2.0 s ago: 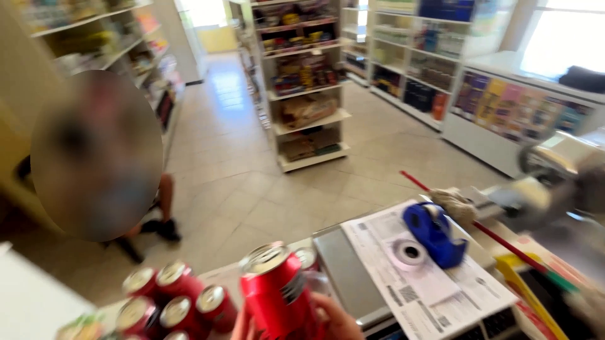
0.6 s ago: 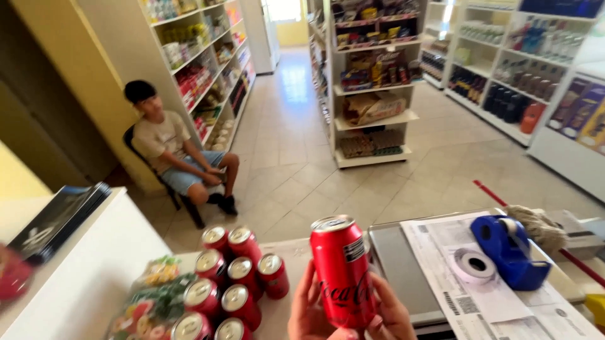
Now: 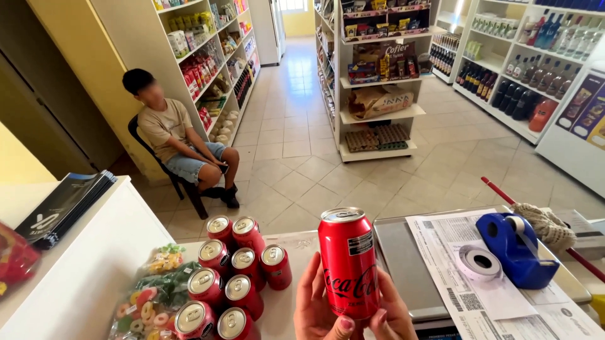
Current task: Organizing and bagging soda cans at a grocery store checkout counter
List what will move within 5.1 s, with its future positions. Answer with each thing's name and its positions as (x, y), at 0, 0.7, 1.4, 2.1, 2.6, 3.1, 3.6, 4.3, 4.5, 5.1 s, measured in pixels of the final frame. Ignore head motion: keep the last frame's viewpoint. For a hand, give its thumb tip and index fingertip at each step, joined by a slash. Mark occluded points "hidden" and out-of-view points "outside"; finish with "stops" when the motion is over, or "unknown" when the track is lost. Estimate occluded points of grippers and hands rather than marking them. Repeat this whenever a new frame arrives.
red Coca-Cola can: (349, 264) (348, 263) (348, 264) (352, 277) (346, 269) (341, 275) (338, 276) (341, 262) stops
left hand: (348, 321)/(317, 254) (352, 320)/(316, 255) (348, 321)/(319, 254) (337, 309)/(328, 261) (332, 315)/(321, 257) (323, 296)/(325, 255) (353, 338)/(321, 249) (350, 318)/(319, 243) stops
right hand: (382, 314)/(363, 262) (383, 303)/(357, 263) (381, 301)/(364, 259) (339, 295)/(384, 284) (374, 300)/(383, 292) (366, 330)/(371, 281) (368, 324)/(368, 276) (364, 311)/(371, 266) stops

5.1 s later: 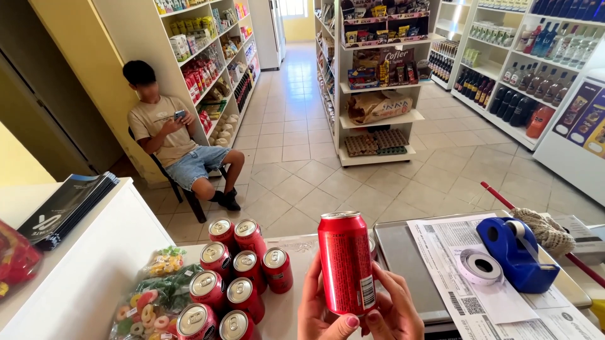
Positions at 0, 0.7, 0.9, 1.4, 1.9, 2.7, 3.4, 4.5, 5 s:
red Coca-Cola can: (346, 263) (345, 264) (346, 264) (335, 270) (308, 304) (279, 306) (275, 298) stops
red Coca-Cola can: (366, 257) (366, 257) (366, 257) (366, 257) (366, 257) (366, 257) (366, 257) (360, 268) (353, 278)
clear plastic wrap: hidden hidden hidden (359, 279) (359, 279) (359, 279) (359, 279) (372, 301) (332, 256)
left hand: (355, 320)/(325, 247) (356, 319)/(324, 248) (355, 321)/(324, 248) (342, 311)/(324, 256) (317, 332)/(312, 282) (299, 302)/(264, 291) (290, 303)/(261, 281) (371, 270)/(349, 236) (344, 255)/(339, 235)
right hand: (371, 312)/(375, 267) (370, 311)/(375, 267) (369, 312)/(374, 267) (355, 315)/(366, 273) (351, 326)/(339, 293) (377, 311)/(368, 290) (400, 298)/(396, 276) (368, 308)/(380, 270) (371, 303)/(378, 291)

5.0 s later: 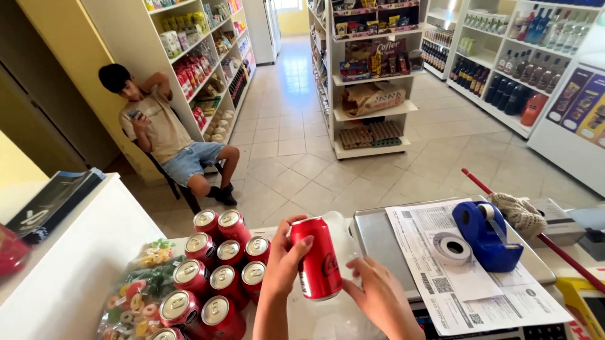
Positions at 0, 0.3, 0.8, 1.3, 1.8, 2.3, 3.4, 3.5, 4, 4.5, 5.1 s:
red Coca-Cola can: (316, 258) (309, 260) (327, 249) (331, 249) (327, 249) (321, 247) (321, 245) (321, 245) (320, 245) (317, 248) (306, 249)
left hand: (310, 237)/(308, 220) (291, 239)/(300, 228) (304, 254)/(316, 223) (320, 299)/(315, 253) (315, 298)/(305, 250) (317, 296)/(293, 235) (314, 293)/(293, 229) (314, 292)/(293, 229) (314, 294)/(292, 230) (311, 298)/(290, 230) (319, 279)/(305, 244)
right hand: (341, 283)/(349, 272) (325, 311)/(317, 275) (338, 293)/(336, 241) (337, 282)/(346, 237) (348, 292)/(344, 234) (343, 291)/(343, 236) (345, 289)/(344, 242) (346, 289)/(344, 242) (344, 288)/(343, 242) (338, 291)/(340, 242) (312, 291)/(323, 256)

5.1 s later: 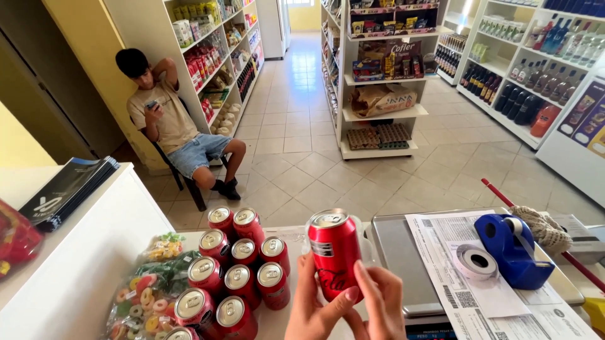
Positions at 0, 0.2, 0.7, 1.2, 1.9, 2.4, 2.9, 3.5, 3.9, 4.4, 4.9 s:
red Coca-Cola can: (337, 257) (334, 257) (331, 266) (351, 267) (349, 258) (350, 256) (350, 256) (350, 256) (348, 258) (327, 299) (282, 319)
left hand: (354, 291)/(336, 251) (344, 285)/(332, 246) (304, 274)/(330, 272) (351, 323)/(359, 252) (346, 310)/(343, 241) (346, 308)/(345, 241) (346, 308)/(344, 240) (347, 306)/(342, 239) (355, 315)/(337, 241) (330, 337)/(328, 273) (303, 332)/(269, 301)
right hand: (342, 301)/(358, 266) (335, 296)/(357, 269) (337, 322)/(359, 257) (358, 325)/(367, 260) (369, 311)/(363, 251) (368, 309)/(359, 251) (367, 309)/(358, 251) (367, 308)/(357, 252) (368, 314)/(356, 253) (370, 305)/(332, 300) (357, 297)/(353, 281)

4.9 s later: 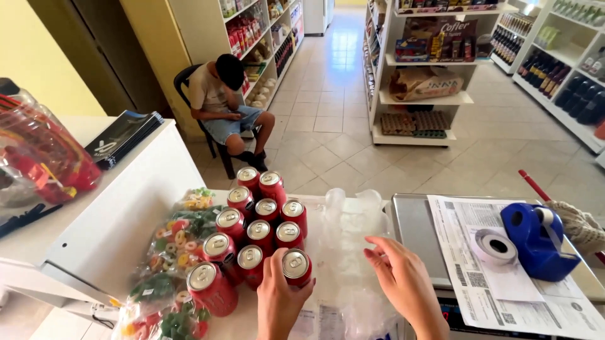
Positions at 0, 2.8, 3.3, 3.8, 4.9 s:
red Coca-Cola can: (296, 269) hidden hidden (283, 276) (283, 276)
clear plastic wrap: (350, 250) (377, 216) (383, 217) (370, 254) (354, 236)
right hand: (366, 255)/(365, 242) (395, 264)/(397, 259) (401, 265)/(403, 261) (398, 263)/(403, 248) (372, 257)/(381, 243)

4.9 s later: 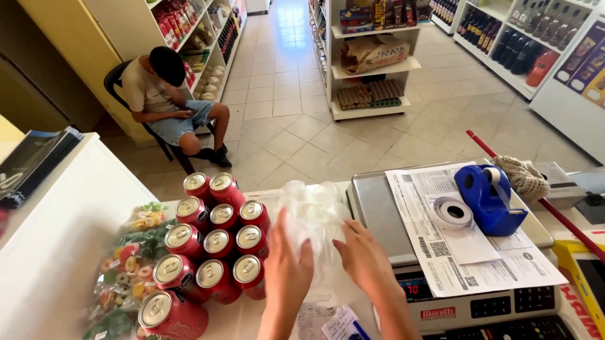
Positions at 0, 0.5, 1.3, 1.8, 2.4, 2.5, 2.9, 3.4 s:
clear plastic wrap: (314, 225) (328, 223) (324, 237) (328, 241) (327, 231) (327, 234) (320, 272) (307, 232)
left hand: (306, 242)/(287, 212) (338, 251)/(327, 222) (307, 252)/(305, 224) (327, 233)/(326, 228) (312, 210)/(317, 227) (320, 225)/(318, 228) (332, 286)/(320, 242) (291, 235)/(289, 239)
right hand: (335, 242)/(343, 225) (338, 251)/(333, 227) (314, 280)/(306, 262) (333, 286)/(333, 258) (336, 264)/(324, 257) (334, 264)/(327, 264) (335, 278)/(331, 268) (314, 247)/(331, 208)

